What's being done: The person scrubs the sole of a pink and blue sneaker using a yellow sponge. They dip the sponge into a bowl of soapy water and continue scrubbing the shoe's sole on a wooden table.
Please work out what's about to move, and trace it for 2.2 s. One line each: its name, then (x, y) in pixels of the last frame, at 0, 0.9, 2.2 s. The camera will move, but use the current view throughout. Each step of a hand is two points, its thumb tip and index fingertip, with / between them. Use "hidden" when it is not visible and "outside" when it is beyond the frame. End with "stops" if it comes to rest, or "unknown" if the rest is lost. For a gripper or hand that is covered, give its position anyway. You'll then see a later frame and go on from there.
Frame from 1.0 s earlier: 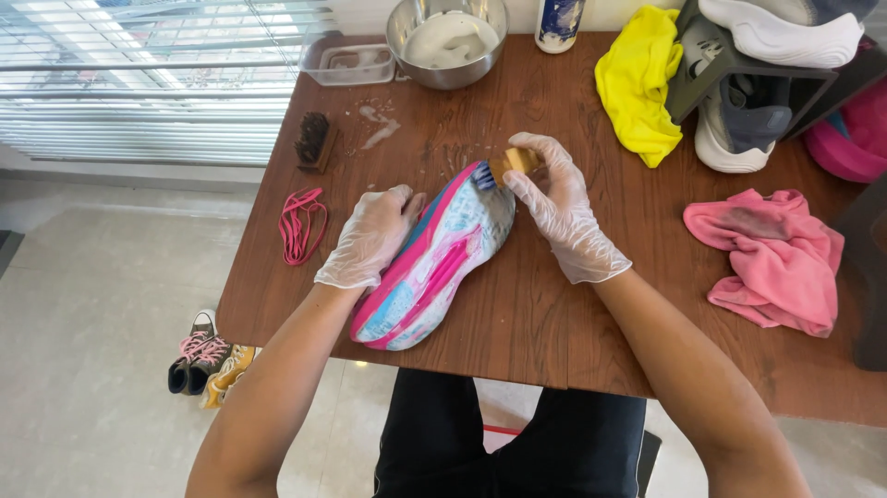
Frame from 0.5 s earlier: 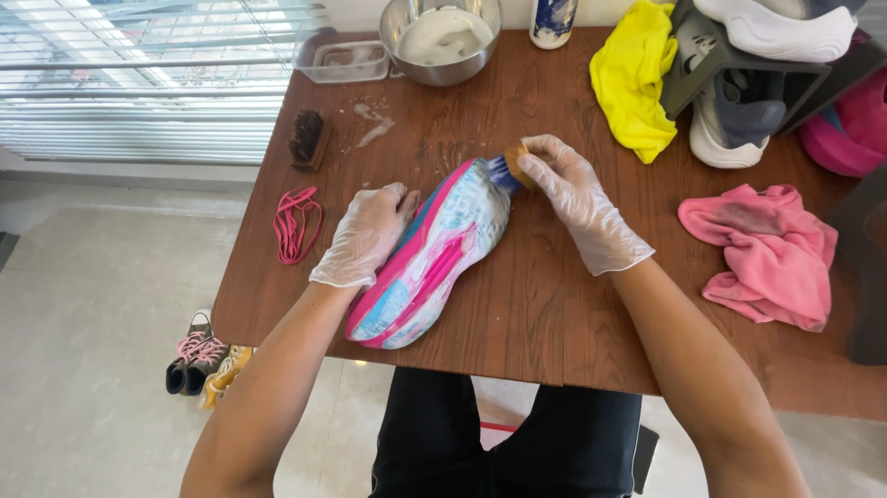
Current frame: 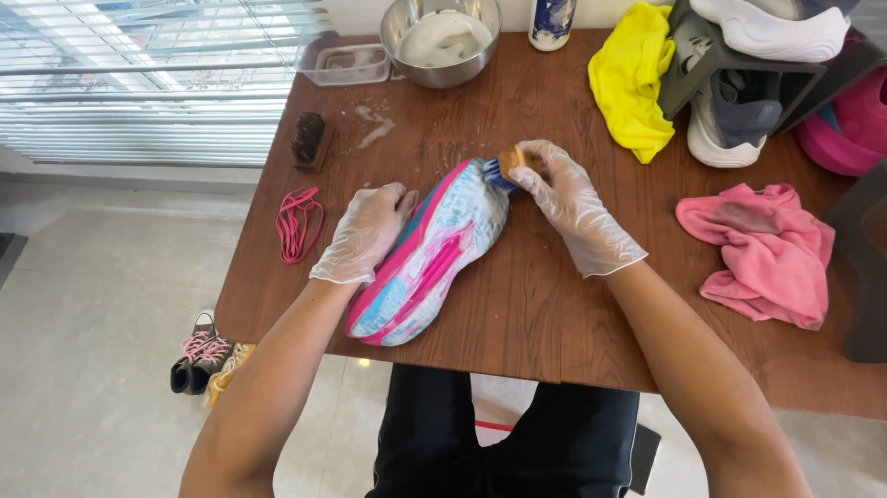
wooden scrub brush with blue bristles: (507, 167) (504, 191) (486, 175)
right hand: (510, 169)/(517, 149) (497, 213)/(513, 181) (500, 194)/(498, 150)

